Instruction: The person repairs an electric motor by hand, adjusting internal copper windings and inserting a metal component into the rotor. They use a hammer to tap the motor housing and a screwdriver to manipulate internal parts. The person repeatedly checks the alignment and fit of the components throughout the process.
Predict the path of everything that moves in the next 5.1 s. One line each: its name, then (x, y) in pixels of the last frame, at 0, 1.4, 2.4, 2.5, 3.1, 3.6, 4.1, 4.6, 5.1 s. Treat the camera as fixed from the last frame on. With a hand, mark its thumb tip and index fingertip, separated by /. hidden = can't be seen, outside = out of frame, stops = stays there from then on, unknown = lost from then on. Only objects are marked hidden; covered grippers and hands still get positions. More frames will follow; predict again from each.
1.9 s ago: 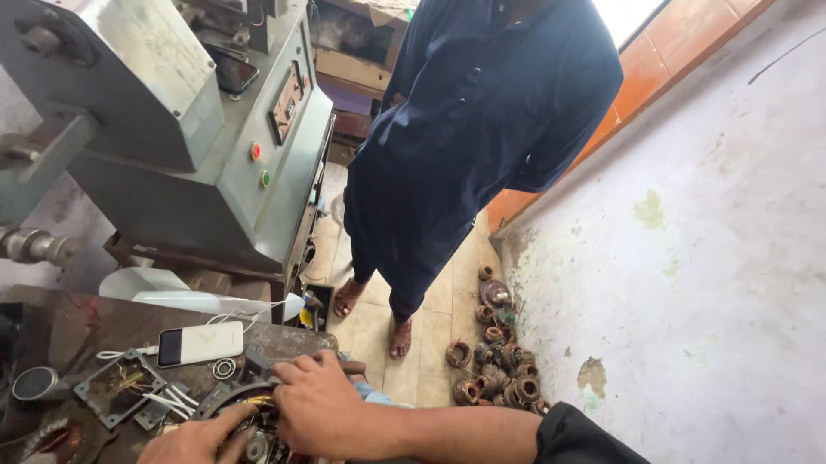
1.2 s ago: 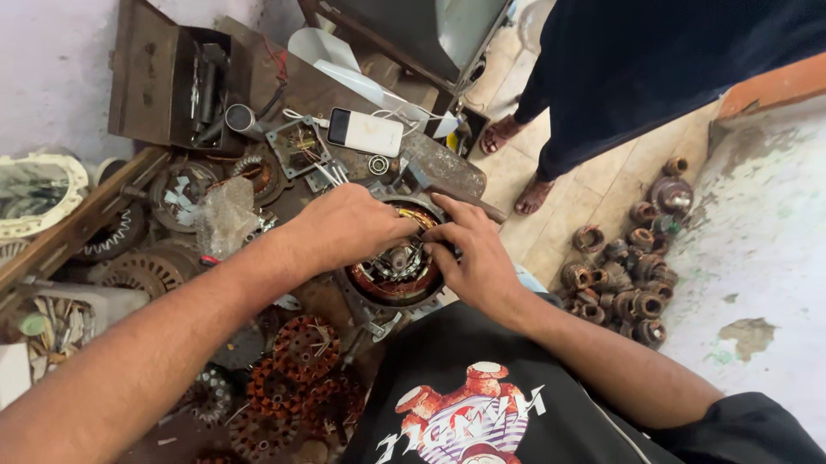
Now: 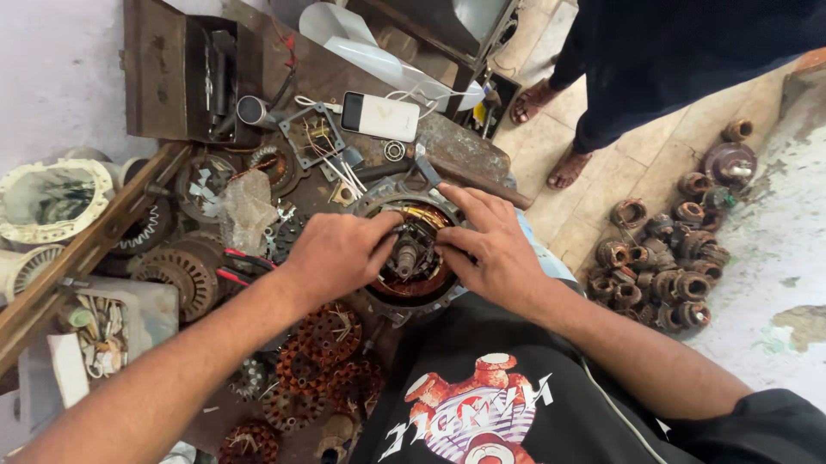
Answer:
left hand: (395, 239)/(397, 221) (391, 266)/(403, 211) (380, 262)/(391, 224) (385, 265)/(392, 227) (387, 260)/(397, 225) (379, 264)/(397, 227) (382, 262)/(411, 226) (390, 260)/(415, 240) (385, 261)/(408, 225)

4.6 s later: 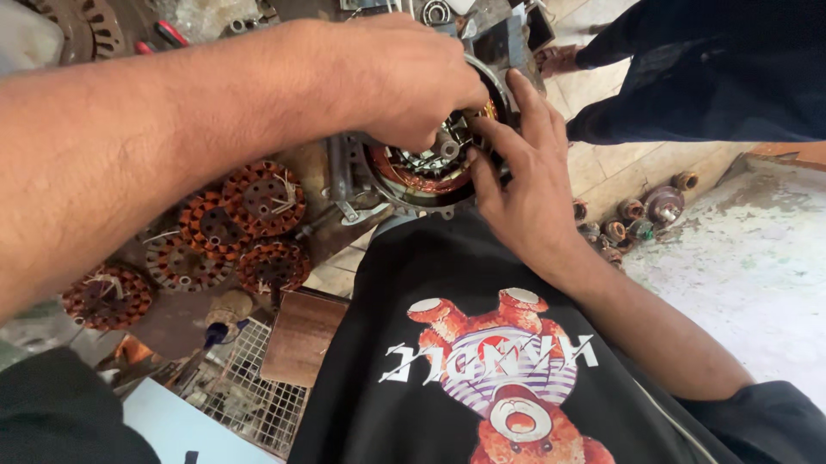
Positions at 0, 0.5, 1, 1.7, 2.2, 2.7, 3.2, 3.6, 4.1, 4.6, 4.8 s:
electric motor with copper windings: (432, 139) (437, 135) (438, 132) (433, 92) (431, 93) (422, 101) (421, 118) (421, 125) (419, 141) stops
left hand: (419, 122)/(453, 114) (409, 122)/(451, 94) (422, 127)/(438, 96) (427, 105)/(449, 67) (417, 113)/(436, 80) (421, 109)/(431, 84) (417, 110)/(428, 90) (414, 116)/(439, 84) (434, 110)/(442, 100) (423, 106)/(445, 100) (425, 107)/(448, 97)
right hand: (477, 159)/(478, 122) (475, 146)/(476, 119) (469, 137)/(474, 125) (457, 157)/(472, 114) (462, 135)/(471, 116) (449, 130)/(465, 108) (449, 120)/(460, 104) (453, 120)/(464, 102) (453, 127)/(466, 113) (463, 173)/(466, 147) (458, 167)/(471, 143)

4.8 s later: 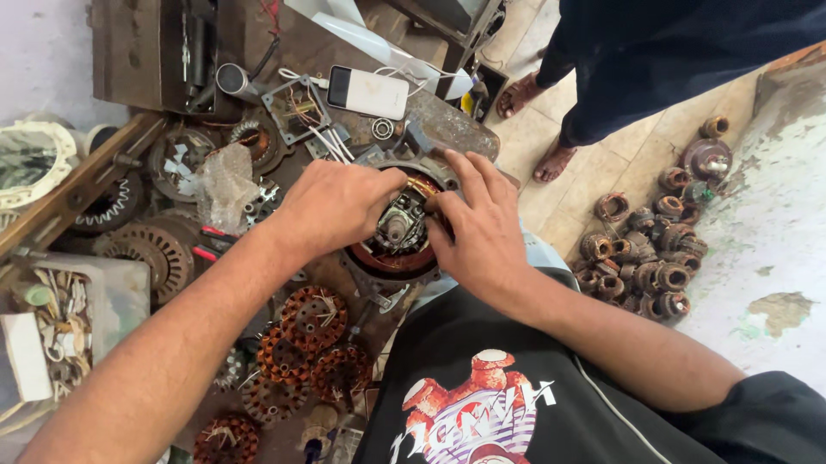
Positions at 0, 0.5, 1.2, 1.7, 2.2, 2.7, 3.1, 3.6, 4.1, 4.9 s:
electric motor with copper windings: (396, 224) (393, 221) (392, 225) (394, 221) (392, 211) (393, 210) (393, 208) (388, 202) (387, 208) (394, 181)
left hand: (386, 196)/(401, 181) (378, 197)/(397, 182) (384, 216)/(406, 197) (388, 215)/(384, 205) (390, 222)/(383, 204) (388, 223)/(391, 206) (385, 218)/(393, 200) (373, 212)/(383, 185) (368, 201)/(370, 176) (339, 305)/(349, 289)
right hand: (434, 227)/(434, 205) (426, 229)/(425, 194) (428, 225)/(429, 210) (429, 232)/(430, 212) (428, 230)/(434, 214) (426, 231)/(433, 214) (416, 232)/(414, 203) (402, 216)/(405, 196) (405, 225)/(405, 197) (474, 144)/(463, 129)

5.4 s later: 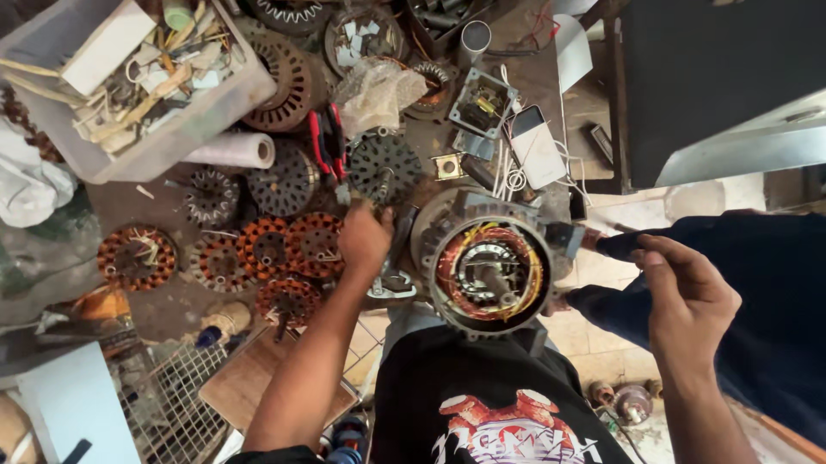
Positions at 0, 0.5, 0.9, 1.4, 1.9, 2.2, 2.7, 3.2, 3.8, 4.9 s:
round black cap: (354, 317) (386, 336) (424, 359) (378, 369) (401, 369) (514, 387) (581, 342) (599, 331) (593, 332) (594, 354)
small flat metal component: hidden hidden (443, 323) (405, 302) (397, 318) (415, 297) (455, 281) (458, 278) (471, 275) (464, 286)
left hand: (395, 199)/(375, 197) (383, 206)/(381, 210) (440, 338)/(425, 327) (395, 328)/(415, 315) (379, 330)/(405, 313) (406, 303)/(418, 280) (464, 279)/(455, 273) (468, 282)/(452, 269) (466, 276)/(463, 268) (463, 302)/(456, 281)
right hand: (653, 255)/(650, 241) (650, 240)/(647, 224) (470, 357)/(467, 333) (424, 330)/(413, 297) (401, 401)/(419, 340) (541, 400)/(506, 349) (588, 345)/(559, 314) (605, 335)/(576, 307) (599, 337)/(572, 305) (598, 356)/(572, 327)

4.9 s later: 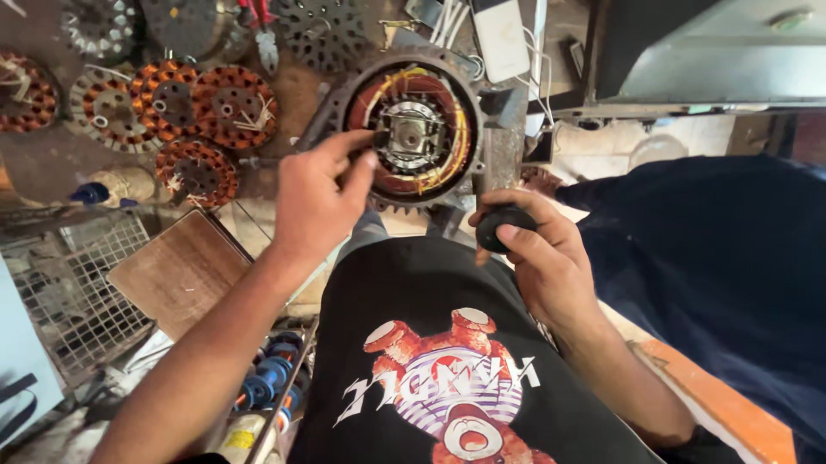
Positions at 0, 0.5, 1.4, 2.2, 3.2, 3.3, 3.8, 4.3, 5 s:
electric motor with copper windings: (410, 131) (410, 131) (422, 120) (409, 113) (413, 104) (411, 105) (410, 97) (399, 98) (399, 96)
round black cap: (505, 228) (512, 227) hidden hidden hidden hidden outside hidden hidden
left hand: (373, 155)/(369, 133) (369, 154)/(366, 139) (395, 136)/(385, 129) (397, 142)/(362, 125) (431, 118)/(397, 98) (422, 122)/(388, 101) (424, 108)/(354, 97) (451, 102)/(341, 91) (453, 108)/(339, 93)
right hand: (508, 229)/(489, 201) (515, 227)/(496, 200) (420, 106)/(377, 99) (431, 87)/(402, 92) (441, 46)/(404, 65) (439, 55)/(405, 68) (454, 34)/(415, 50) (466, 47)/(431, 53) (496, 28)/(454, 43)

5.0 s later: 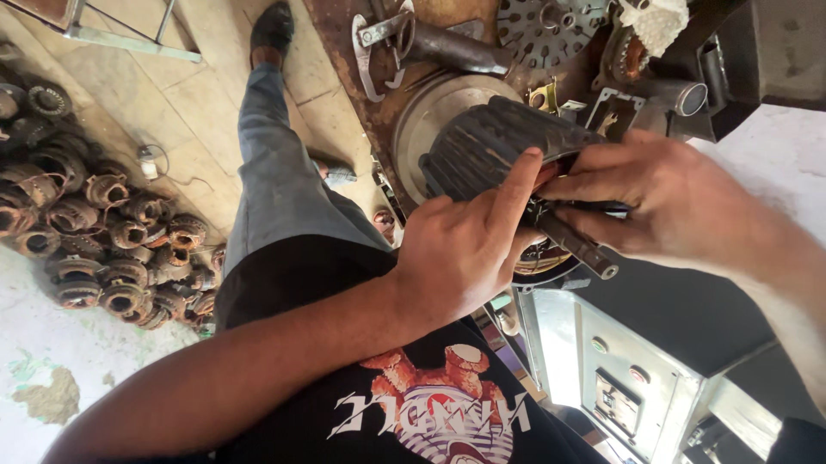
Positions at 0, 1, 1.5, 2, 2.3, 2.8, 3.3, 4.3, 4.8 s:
electric motor with copper windings: (519, 180) (533, 199) (533, 199) (533, 199) (505, 206) (496, 179) (493, 174) (500, 172) (502, 169)
hammer with wooden handle: hidden hidden hidden hidden hidden (392, 296) (423, 329) (414, 296) (434, 345)
left hand: (535, 238)/(530, 147) (456, 210)/(491, 183) (319, 35)/outside (347, 93)/(378, 47) (416, 155)/(475, 153) (444, 163)/(455, 173) (451, 179)/(448, 172) (453, 178)/(446, 166) (449, 172)/(441, 164)
right hand: (577, 227)/(555, 197) (437, 319)/(471, 221) (278, 303)/(288, 255) (427, 199)/(445, 199) (438, 207)/(458, 208) (338, 332)/(400, 319) (363, 341)/(423, 340) (369, 335)/(417, 323) (378, 338)/(440, 335)

